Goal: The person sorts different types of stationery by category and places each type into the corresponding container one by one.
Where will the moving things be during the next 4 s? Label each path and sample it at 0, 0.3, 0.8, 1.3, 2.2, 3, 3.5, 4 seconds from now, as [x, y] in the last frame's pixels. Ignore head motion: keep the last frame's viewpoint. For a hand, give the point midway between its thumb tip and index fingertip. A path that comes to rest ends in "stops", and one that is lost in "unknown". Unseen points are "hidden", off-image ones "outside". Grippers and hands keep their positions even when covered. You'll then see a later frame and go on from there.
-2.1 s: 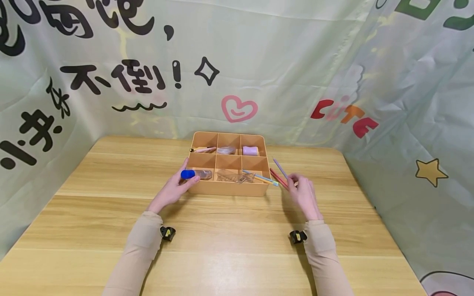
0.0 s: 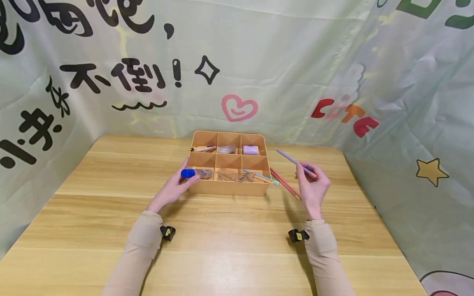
purple pencil: [296, 164] [295, 164] [296, 162] [297, 161] [294, 163] [289, 165] [282, 168] [275, 173]
right hand: [304, 165] [302, 165] [305, 163] [307, 163] [303, 164] [298, 165] [291, 168] [286, 170]

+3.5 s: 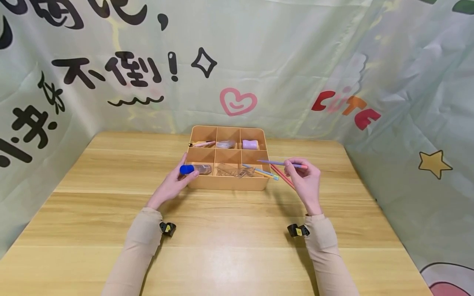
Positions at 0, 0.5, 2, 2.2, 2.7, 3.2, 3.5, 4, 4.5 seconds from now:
purple pencil: [282, 164] [275, 169] [275, 172] [276, 171] [273, 173] stops
right hand: [291, 163] [286, 165] [283, 168] [282, 169] [281, 170] [280, 172] stops

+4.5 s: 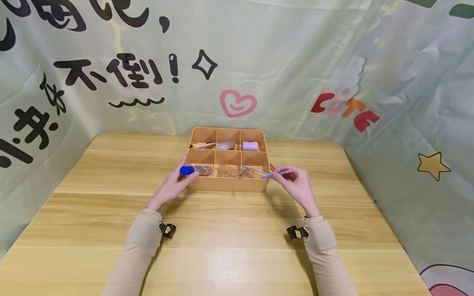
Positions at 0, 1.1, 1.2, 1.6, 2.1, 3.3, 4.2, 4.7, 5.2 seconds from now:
purple pencil: [273, 175] [259, 174] stops

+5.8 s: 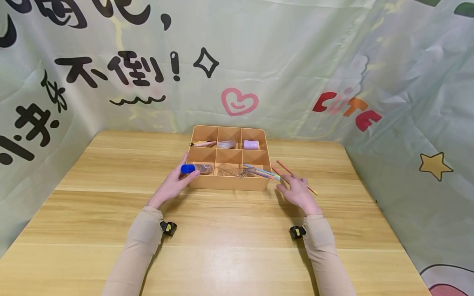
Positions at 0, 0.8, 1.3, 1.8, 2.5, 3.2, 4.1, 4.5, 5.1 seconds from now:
red pencil with yellow end: [284, 180] [284, 181] [281, 180] [281, 182] [286, 183] [283, 184] [280, 187] stops
right hand: [283, 180] [285, 183] [285, 191] [286, 192] [287, 193] [286, 195] [287, 200] [285, 198] [289, 200]

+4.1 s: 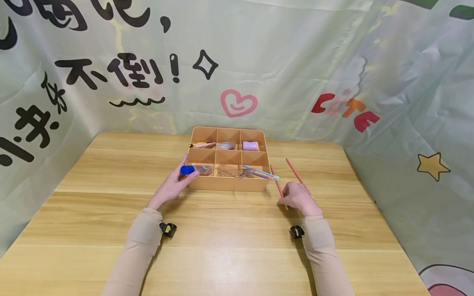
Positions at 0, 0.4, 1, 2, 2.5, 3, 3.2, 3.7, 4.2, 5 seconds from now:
red pencil with yellow end: [279, 187] [279, 189] [280, 191] [277, 178] [276, 174] [277, 172] [279, 170] [286, 165] [293, 160] [296, 157]
right hand: [286, 200] [284, 198] [288, 200] [283, 190] [281, 187] [283, 185] [283, 183] [287, 177] [291, 171] [293, 169]

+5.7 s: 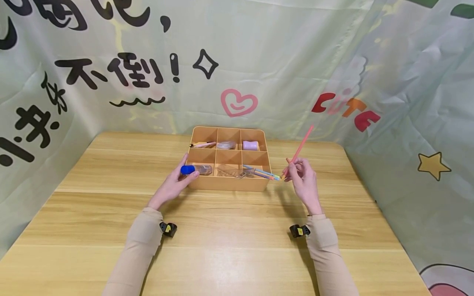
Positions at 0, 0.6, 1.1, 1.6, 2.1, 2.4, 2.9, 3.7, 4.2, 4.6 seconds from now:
red pencil with yellow end: [298, 153] [300, 149] [300, 145] [288, 157] [284, 163] [282, 165] [259, 174] stops
right hand: [295, 164] [298, 161] [302, 160] [301, 161] [296, 164] [293, 165] [295, 163] [289, 173] stops

